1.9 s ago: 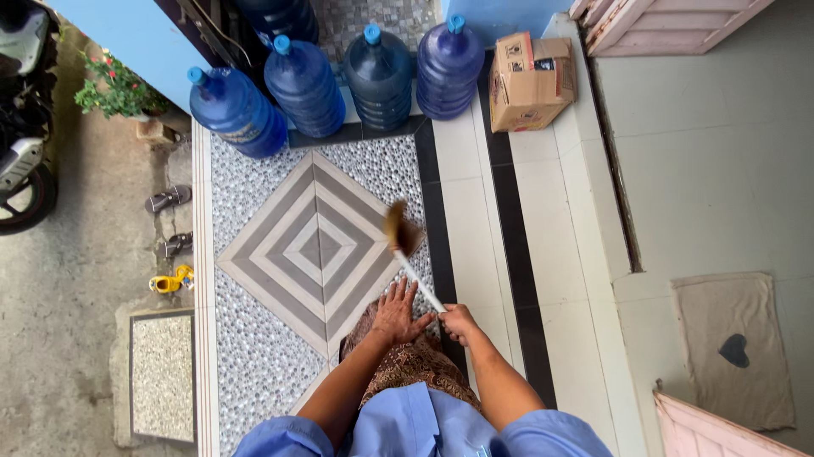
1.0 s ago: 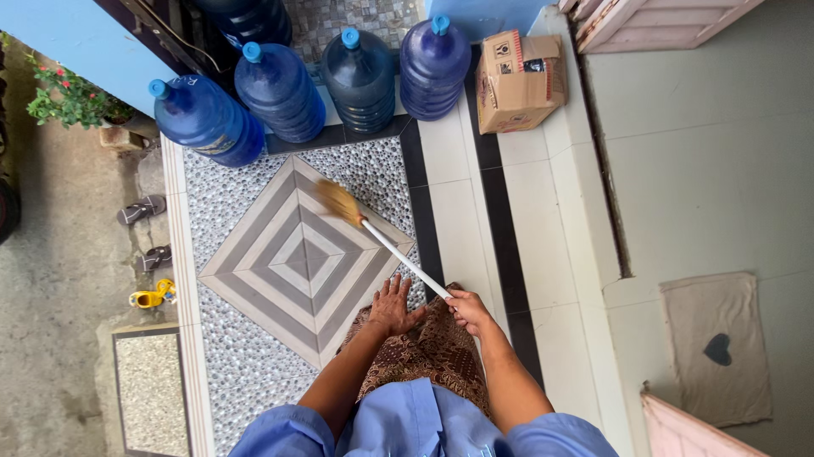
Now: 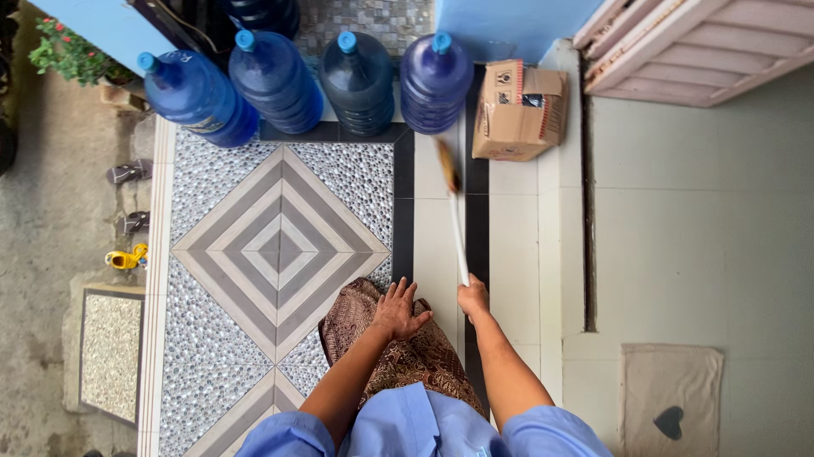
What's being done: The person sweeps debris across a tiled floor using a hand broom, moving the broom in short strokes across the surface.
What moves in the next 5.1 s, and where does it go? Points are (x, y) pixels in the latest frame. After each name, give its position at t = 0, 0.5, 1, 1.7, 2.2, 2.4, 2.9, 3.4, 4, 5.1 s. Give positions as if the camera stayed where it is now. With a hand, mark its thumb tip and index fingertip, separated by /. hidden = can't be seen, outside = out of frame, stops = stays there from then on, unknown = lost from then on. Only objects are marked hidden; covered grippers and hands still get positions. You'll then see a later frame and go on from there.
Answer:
straw broom with white handle: (455, 216) (334, 216) (418, 215) (378, 205) (327, 272) (368, 244) (284, 304) (357, 284) (271, 277) (234, 273)
left hand: (433, 316)/(414, 282) (389, 302)/(364, 275) (381, 282)/(367, 263) (382, 290)/(371, 273) (398, 337)/(386, 318) (385, 335)/(376, 318) (334, 362)/(331, 344) (311, 375)/(309, 353) (314, 358)/(314, 339) (227, 380)/(228, 352)
right hand: (462, 286)/(462, 276) (393, 265)/(391, 256) (416, 276)/(421, 269) (414, 294)/(419, 276) (403, 323)/(402, 312) (414, 327)/(416, 311) (350, 353)/(350, 345) (354, 342)/(363, 337) (334, 343)/(335, 345) (269, 368)/(278, 346)

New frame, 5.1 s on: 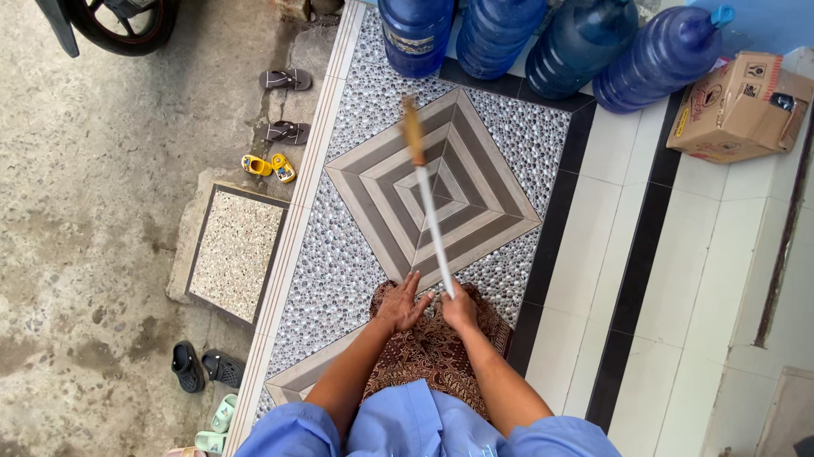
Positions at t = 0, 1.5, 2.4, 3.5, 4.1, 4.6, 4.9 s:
straw broom with white handle: (427, 197) (382, 191) (407, 168) (389, 117) (493, 138) (450, 124) (534, 138)
left hand: (432, 294)/(417, 269) (451, 266)/(435, 248) (445, 211)/(427, 191) (464, 174)/(440, 166) (494, 177)/(471, 170) (499, 166)/(476, 161) (508, 175)/(489, 167)
right hand: (445, 295)/(451, 277) (448, 260)/(447, 247) (465, 228)/(465, 218) (459, 180)/(456, 170) (496, 197)/(501, 194) (517, 192)/(516, 182) (531, 203)/(538, 198)

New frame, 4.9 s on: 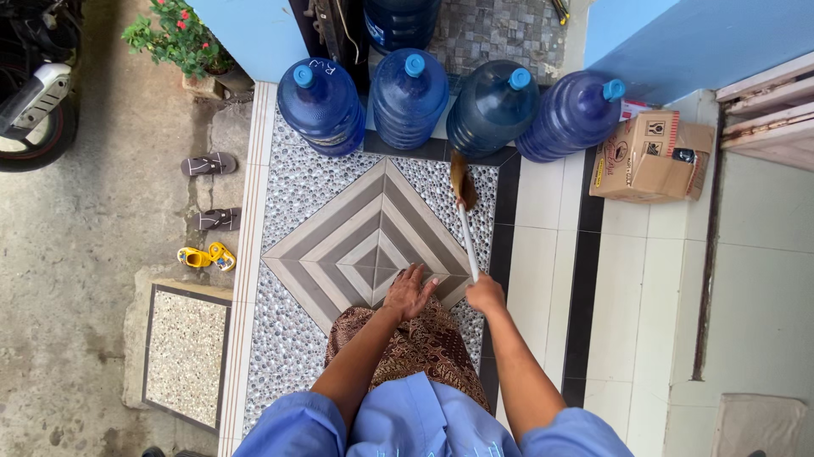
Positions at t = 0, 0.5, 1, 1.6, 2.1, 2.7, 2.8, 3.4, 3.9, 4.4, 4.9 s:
straw broom with white handle: (463, 218) (319, 235) (361, 256) (386, 254) (301, 291) (356, 327) (302, 331) (354, 363) (259, 346) (244, 373) (322, 321)
left hand: (438, 279)/(421, 262) (382, 286)/(369, 277) (339, 312)/(330, 302) (335, 341)/(326, 327) (358, 377)/(351, 356) (344, 397)/(336, 377) (334, 404)/(328, 382) (305, 440)/(311, 411) (309, 443)/(310, 410) (295, 440)/(301, 411) (268, 436)/(275, 408)
right hand: (468, 287)/(475, 277) (407, 294)/(406, 285) (379, 319)/(386, 315) (393, 338)/(400, 327) (379, 358)/(379, 341) (362, 401)/(367, 387) (345, 394)/(344, 383) (345, 431)/(352, 420) (327, 423)/(331, 400) (305, 425)/(305, 424) (319, 403)/(329, 386)

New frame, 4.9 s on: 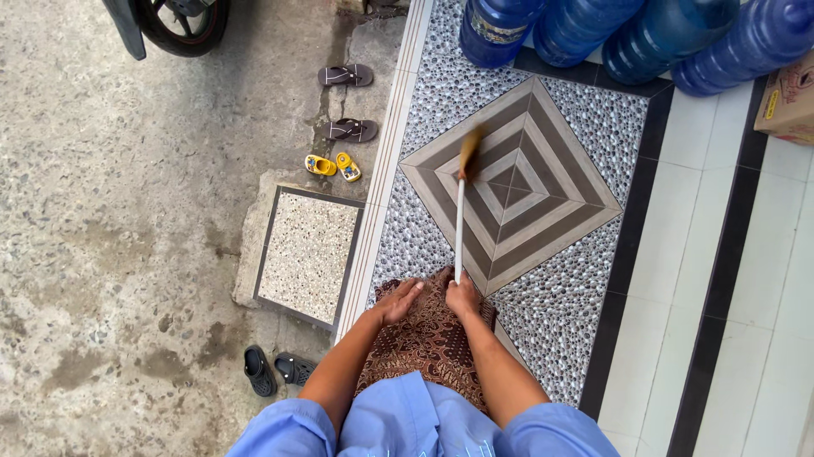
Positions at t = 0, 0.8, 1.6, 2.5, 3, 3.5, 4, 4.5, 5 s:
straw broom with white handle: (460, 203) (460, 178) (456, 150) (488, 140) (408, 128) (423, 142) (438, 99) (371, 83) (403, 90)
left hand: (420, 284)/(412, 275) (434, 252)/(431, 248) (419, 219)/(415, 218) (435, 204)/(431, 205) (444, 191)/(437, 195) (440, 180)/(433, 184) (423, 164)/(418, 169) (412, 151)/(408, 158) (411, 131)/(409, 141)
right hand: (451, 280)/(457, 269) (458, 260)/(465, 249) (454, 232)/(461, 224) (468, 216)/(479, 208) (459, 204)/(463, 193) (452, 204)/(451, 196) (448, 180)/(457, 168) (430, 160)/(432, 152) (435, 143)/(436, 138)

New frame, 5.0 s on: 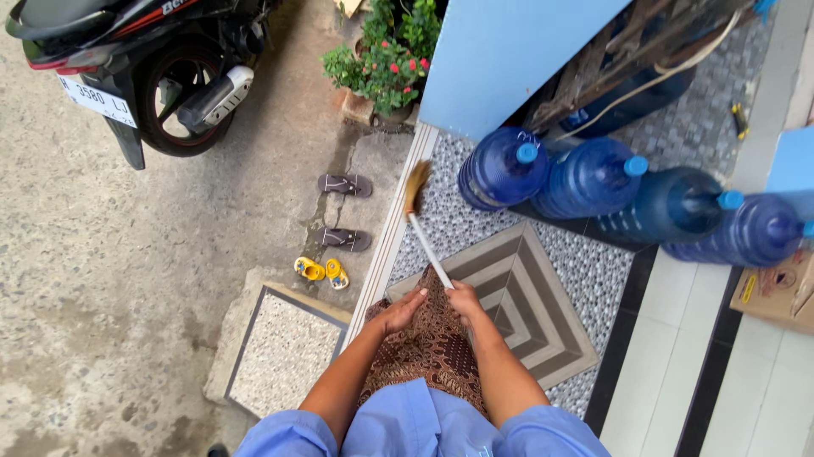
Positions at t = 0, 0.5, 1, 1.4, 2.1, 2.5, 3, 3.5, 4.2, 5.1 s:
straw broom with white handle: (417, 227) (422, 197) (401, 193) (365, 255) (425, 286) (526, 295) (412, 319) (529, 325) (549, 335) (638, 337)
left hand: (426, 291)/(419, 284) (420, 264)/(414, 260) (401, 259)/(386, 247) (411, 304)/(395, 288) (466, 337)/(446, 315) (497, 359)/(476, 333) (481, 385)/(460, 357) (482, 410)/(464, 371) (545, 439)/(522, 398) (620, 416)/(588, 374)
right hand: (444, 286)/(445, 276) (438, 253)/(437, 252) (448, 285)/(452, 276) (419, 314)/(418, 313) (472, 361)/(475, 352) (528, 378)/(531, 372) (472, 395)/(472, 378) (511, 405)/(518, 395) (554, 440)/(559, 425) (615, 419)/(620, 409)

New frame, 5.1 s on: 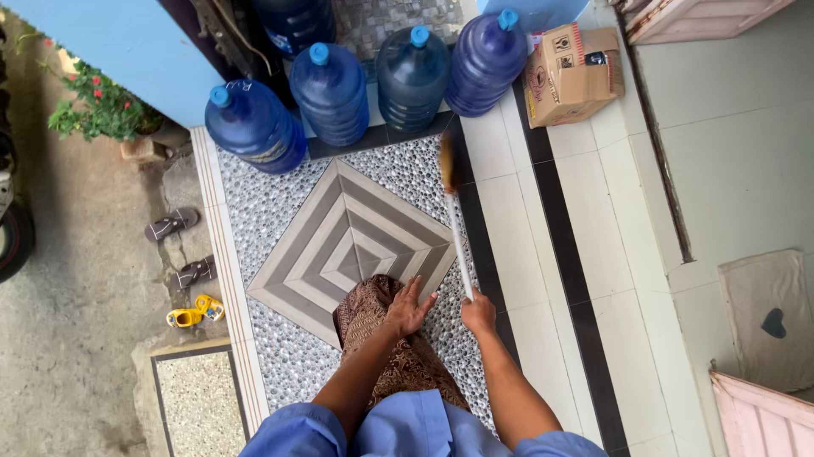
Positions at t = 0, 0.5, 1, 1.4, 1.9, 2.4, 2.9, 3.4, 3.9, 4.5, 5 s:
straw broom with white handle: (454, 218) (404, 198) (492, 194) (493, 176) (417, 189) (473, 192) (404, 192) (392, 127) (404, 144) (371, 179) (346, 206)
left hand: (438, 295)/(418, 274) (440, 251)/(424, 234) (466, 236)/(445, 225) (514, 230)/(487, 221) (498, 225)/(473, 220) (479, 236)/(456, 229) (411, 250)/(393, 243) (409, 231)/(395, 222) (421, 204)/(402, 204) (407, 214)/(389, 212) (372, 250)/(359, 242)
right hand: (464, 297)/(470, 286) (459, 279)/(458, 269) (503, 250)/(507, 244) (562, 234)/(559, 229) (485, 233)/(482, 226) (494, 254)/(498, 247) (447, 257)/(446, 248) (425, 193)/(425, 188) (446, 178)/(443, 176) (409, 231)/(410, 228) (409, 255)/(409, 250)

